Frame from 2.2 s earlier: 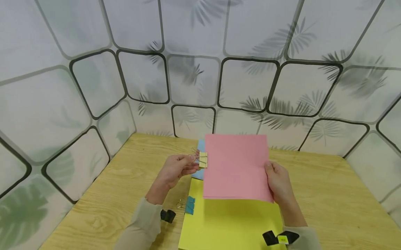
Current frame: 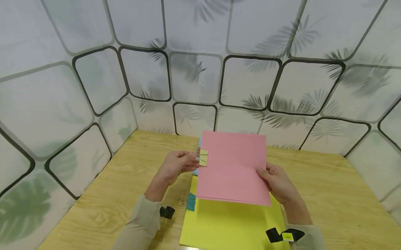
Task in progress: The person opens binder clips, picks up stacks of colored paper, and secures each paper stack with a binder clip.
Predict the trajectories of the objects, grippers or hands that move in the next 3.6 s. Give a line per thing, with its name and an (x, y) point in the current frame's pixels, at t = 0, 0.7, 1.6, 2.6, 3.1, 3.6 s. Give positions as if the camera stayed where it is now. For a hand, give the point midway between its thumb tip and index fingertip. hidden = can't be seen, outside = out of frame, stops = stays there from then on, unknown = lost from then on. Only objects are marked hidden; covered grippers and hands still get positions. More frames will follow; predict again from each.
pink paper stack: (233, 167) (233, 167) (269, 173) (318, 188) (325, 193) hidden
yellow binder clip: (203, 158) (203, 158) (240, 163) (290, 177) (298, 184) (296, 185)
left hand: (196, 155) (196, 155) (233, 160) (282, 178) (285, 182) (289, 183)
right hand: (254, 166) (255, 166) (291, 174) (344, 190) (353, 198) unknown

